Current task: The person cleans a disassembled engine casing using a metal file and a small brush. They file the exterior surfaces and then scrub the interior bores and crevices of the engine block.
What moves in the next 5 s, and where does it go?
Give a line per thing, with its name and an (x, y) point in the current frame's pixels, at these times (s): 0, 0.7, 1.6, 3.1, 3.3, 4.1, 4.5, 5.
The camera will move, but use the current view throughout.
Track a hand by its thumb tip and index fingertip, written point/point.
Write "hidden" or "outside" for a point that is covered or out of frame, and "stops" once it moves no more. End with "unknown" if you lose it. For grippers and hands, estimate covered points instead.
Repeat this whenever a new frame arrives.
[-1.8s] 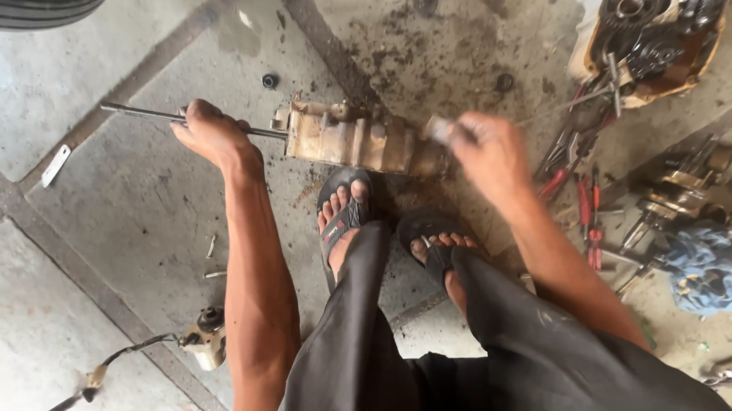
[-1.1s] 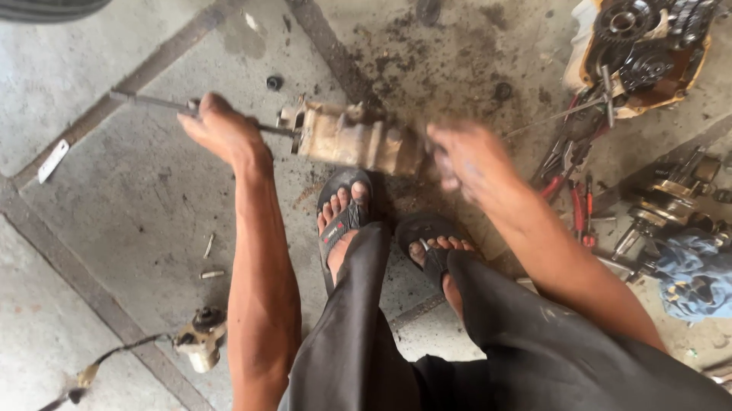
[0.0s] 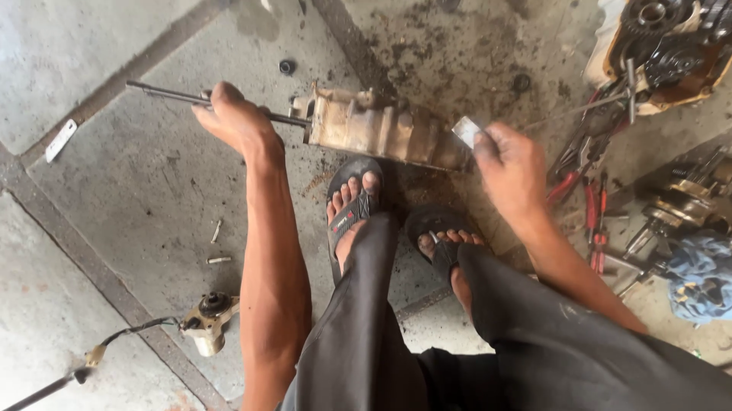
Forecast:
engine casing half with two long studs: (383, 132) (383, 140) (379, 141) (377, 168) (385, 160) (441, 143) (376, 134) (361, 122)
small flat metal file blade: (470, 134) (463, 133) (452, 154) (488, 196) (487, 193) (563, 172) (554, 170) (476, 135)
left hand: (226, 97)/(223, 105) (228, 99)/(223, 102) (229, 102)/(226, 108) (240, 124)/(232, 124) (239, 119)/(239, 126) (379, 81)/(345, 63) (222, 61)/(212, 62) (198, 85)/(186, 93)
right hand: (475, 144)/(477, 153) (468, 135)/(468, 141) (456, 161)/(457, 160) (497, 202)/(493, 189) (494, 202)/(494, 186) (572, 181)/(572, 169) (558, 176)/(558, 167) (476, 141)/(477, 127)

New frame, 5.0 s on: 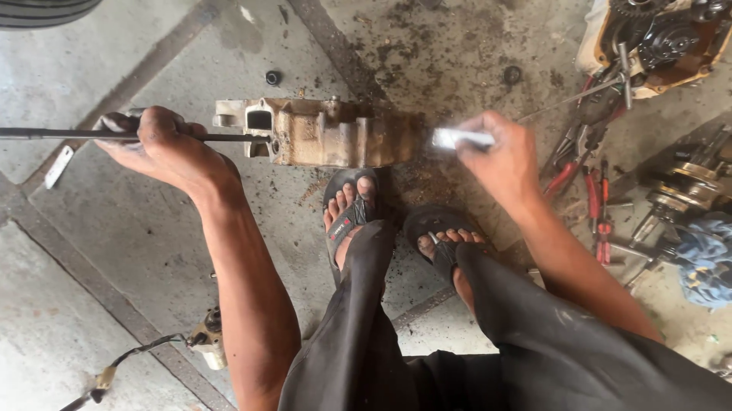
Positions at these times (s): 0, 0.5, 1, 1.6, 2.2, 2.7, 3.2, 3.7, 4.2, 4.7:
engine casing half with two long studs: (334, 135) (335, 127) (336, 123) (336, 127) (331, 126) (333, 126) (337, 125) (339, 130) (325, 129) (396, 160)
small flat metal file blade: (460, 138) (450, 113) (464, 116) (442, 141) (438, 139) (424, 155) (411, 151) (427, 161) (576, 208) outside
left hand: (155, 113)/(144, 122) (173, 97)/(148, 104) (173, 102)/(146, 105) (173, 100)/(149, 102) (173, 98)/(138, 95) (171, 99)/(145, 102) (172, 95)/(119, 99) (175, 82)/(137, 81) (156, 39)/(114, 45) outside
right hand: (460, 144)/(460, 129) (448, 119)/(446, 108) (462, 125)/(466, 110) (450, 137)/(444, 128) (440, 150)/(445, 128) (416, 154)/(423, 150) (404, 164)/(403, 157) (431, 163)/(424, 147) (579, 215)/(574, 196) (711, 246)/(697, 225)

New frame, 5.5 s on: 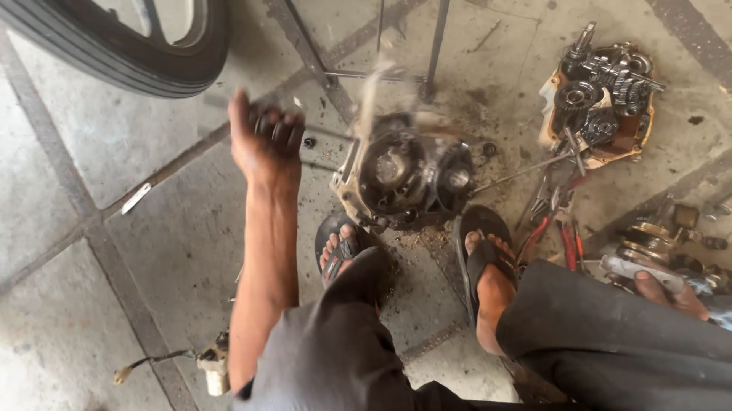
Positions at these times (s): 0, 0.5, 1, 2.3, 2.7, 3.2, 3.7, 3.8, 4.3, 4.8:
engine casing half with two long studs: (406, 171) (387, 174) (383, 183) (384, 200) (388, 201) stops
small flat metal file blade: (640, 273) (606, 265) (583, 249) (467, 171) (429, 150) (435, 141) (427, 156) stops
left hand: (238, 89)/(257, 110) (244, 143)/(262, 152) (266, 192)/(271, 181) (390, 185)/(373, 170) (395, 188)/(376, 173) (398, 185)/(377, 168) stops
right hand: (635, 273)/(626, 266) (608, 266)/(600, 261) (581, 249)/(578, 238) (472, 169)/(471, 160) (432, 151)/(430, 144) (428, 149)/(430, 145) (430, 155)/(434, 149) (429, 155)/(433, 149) (430, 154)/(434, 151) (429, 155)/(432, 156)

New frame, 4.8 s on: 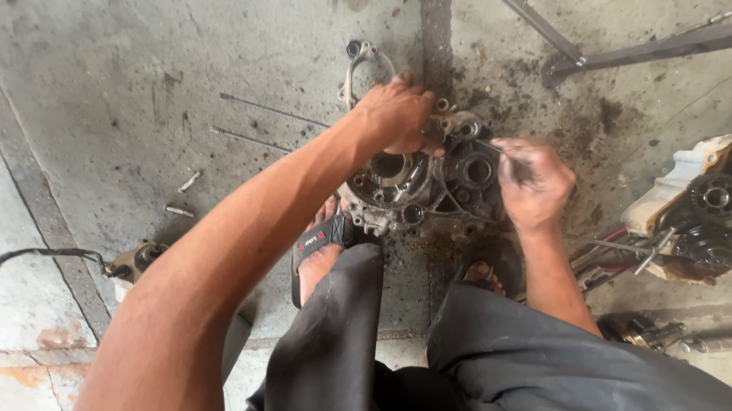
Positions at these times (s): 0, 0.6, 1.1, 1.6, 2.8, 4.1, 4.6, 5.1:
small flat metal file blade: (501, 151) (485, 157) (495, 150) (510, 144) (504, 145) (520, 142) (519, 144) (513, 151)
right hand: (504, 150)/(509, 156) (480, 159)/(482, 164) (496, 152)/(499, 152) (505, 146)/(512, 147) (506, 147)/(520, 147) (512, 148)/(522, 144) (522, 144)/(526, 146) (507, 142)/(508, 143)

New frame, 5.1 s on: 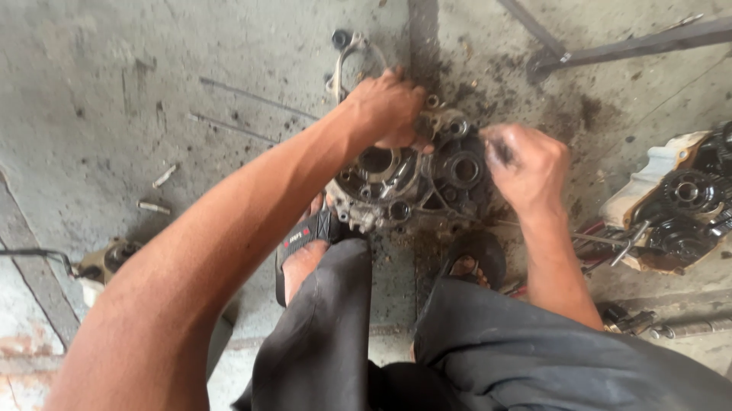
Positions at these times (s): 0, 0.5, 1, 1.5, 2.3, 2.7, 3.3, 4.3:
engine casing half with two long studs: (404, 163) (403, 164) (405, 161) (405, 157) (405, 152) (406, 152) (407, 151) (406, 146)
small flat metal file blade: (498, 146) (490, 142) (483, 150) (493, 139) (502, 135) (505, 138) (505, 144) (505, 122)
left hand: (432, 154)/(414, 102) (433, 153)/(415, 100) (435, 152)/(418, 95) (435, 149)/(418, 96) (438, 143)/(422, 88) (439, 141)/(425, 77) (439, 138)/(428, 75) (441, 137)/(431, 69)
right hand: (492, 137)/(492, 138) (486, 132)/(487, 139) (482, 139)/(485, 142) (485, 134)/(486, 133) (495, 140)/(494, 133) (488, 133)/(489, 132) (490, 138)/(489, 138) (498, 127)/(498, 123)

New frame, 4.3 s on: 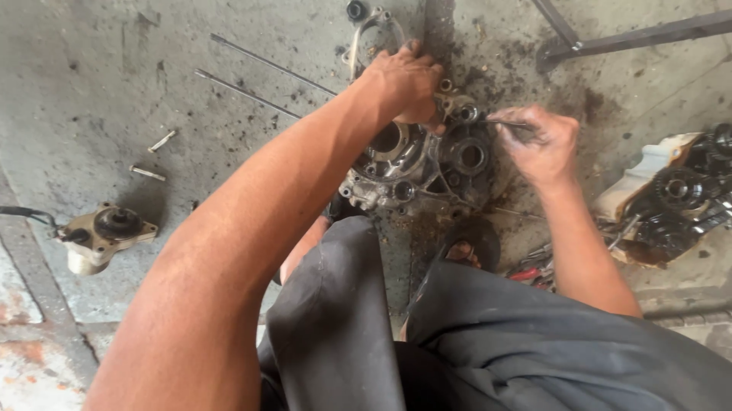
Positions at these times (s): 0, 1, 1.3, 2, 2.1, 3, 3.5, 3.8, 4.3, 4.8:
small flat metal file blade: (509, 123) (540, 158) (551, 183) (549, 246) (548, 255) (530, 162) (529, 157) (518, 172) (516, 175) (524, 196)
left hand: (447, 135)/(439, 69) (447, 136)/(439, 73) (448, 134)/(442, 64) (452, 126)/(445, 57) (451, 124)/(446, 52) (456, 130)/(453, 63) stops
right hand: (501, 129)/(503, 125) (530, 156)/(542, 151) (553, 177)/(556, 167) (536, 270)/(538, 252) (543, 260)/(549, 243) (519, 165)/(524, 159) (523, 161)/(527, 156) (517, 170)/(523, 166) (516, 172)/(521, 169) (523, 195)/(531, 187)

